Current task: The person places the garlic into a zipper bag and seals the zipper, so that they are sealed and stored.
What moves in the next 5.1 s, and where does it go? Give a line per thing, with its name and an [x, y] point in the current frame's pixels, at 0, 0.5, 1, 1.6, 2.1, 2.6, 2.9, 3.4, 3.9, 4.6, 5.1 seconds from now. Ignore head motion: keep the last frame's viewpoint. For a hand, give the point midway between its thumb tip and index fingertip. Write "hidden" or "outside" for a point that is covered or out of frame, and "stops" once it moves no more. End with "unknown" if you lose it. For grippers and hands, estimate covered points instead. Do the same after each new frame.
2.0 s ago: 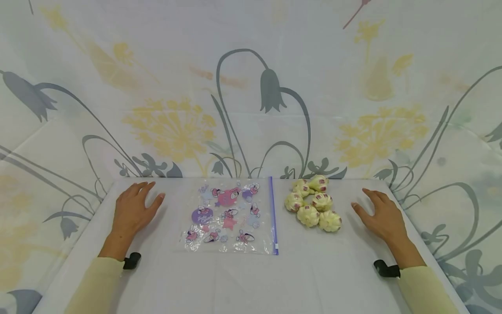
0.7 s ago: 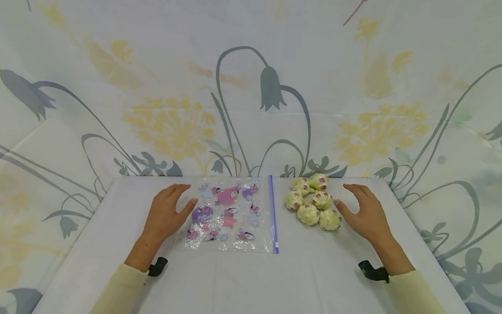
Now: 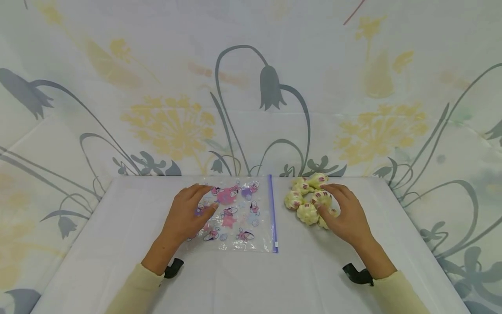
left hand: [217, 197] [231, 203] [246, 220] [249, 229] [248, 231] unknown
right hand: [321, 196] [314, 201] [300, 211] [285, 224] [283, 226] [279, 226] stops

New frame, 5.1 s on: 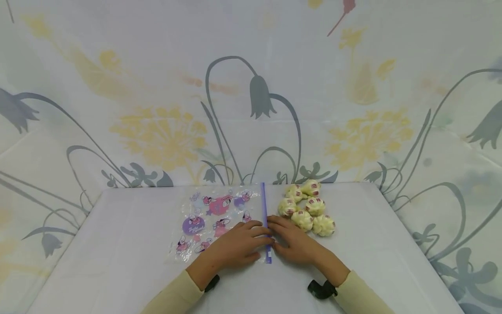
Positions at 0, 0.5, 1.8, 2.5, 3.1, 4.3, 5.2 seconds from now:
right hand: [271, 233] [270, 233] [271, 233] [271, 235] [290, 224] [320, 224] [320, 226]

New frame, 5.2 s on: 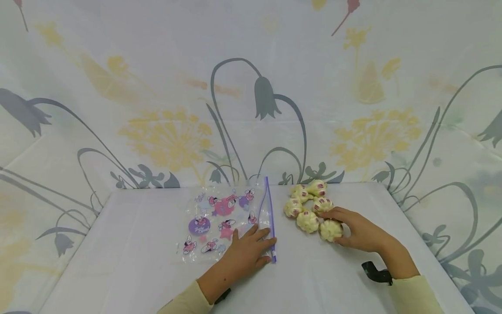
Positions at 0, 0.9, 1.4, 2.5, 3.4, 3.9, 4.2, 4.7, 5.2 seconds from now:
garlic bulb with purple marks: [331, 230] [320, 224] [303, 219] [270, 213] [263, 212] [262, 209] [260, 205] [254, 202] [252, 199]
right hand: [327, 226] [319, 221] [302, 218] [269, 212] [263, 210] [262, 206] [261, 202] [261, 200] [259, 198]

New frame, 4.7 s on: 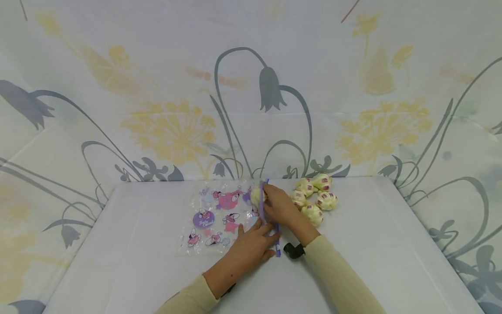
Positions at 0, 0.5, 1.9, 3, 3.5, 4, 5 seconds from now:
garlic bulb with purple marks: [258, 196] [255, 192] [252, 188] stops
garlic bulb with purple marks: [313, 215] [313, 215] [313, 215] [310, 216] [307, 219] [303, 216] [282, 202]
right hand: [265, 194] [263, 192] [271, 196] [308, 216] [311, 217] [307, 216] [283, 202]

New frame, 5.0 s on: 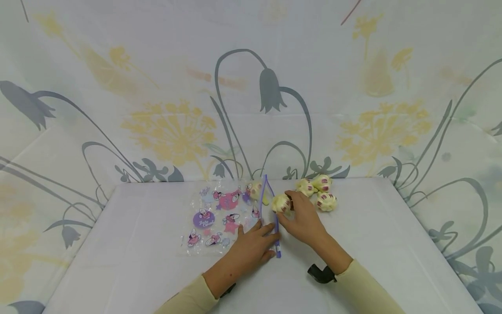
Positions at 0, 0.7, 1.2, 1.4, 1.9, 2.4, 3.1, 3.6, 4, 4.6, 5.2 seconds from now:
garlic bulb with purple marks: [282, 203] [270, 198] [266, 196] [267, 196] [270, 192] [270, 192] [258, 191] [249, 192] stops
right hand: [283, 203] [273, 197] [270, 194] [271, 194] [275, 188] [272, 190] [267, 196] [271, 199] [270, 199] [285, 199] [297, 199]

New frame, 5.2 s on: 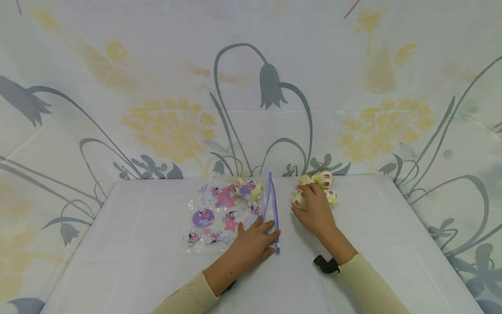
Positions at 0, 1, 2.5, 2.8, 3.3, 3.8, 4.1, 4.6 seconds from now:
garlic bulb with purple marks: [299, 200] [290, 196] [264, 190] [257, 189] stops
right hand: [297, 196] [289, 193] [269, 190] [267, 188] [274, 190] [286, 194] [298, 196] [316, 196]

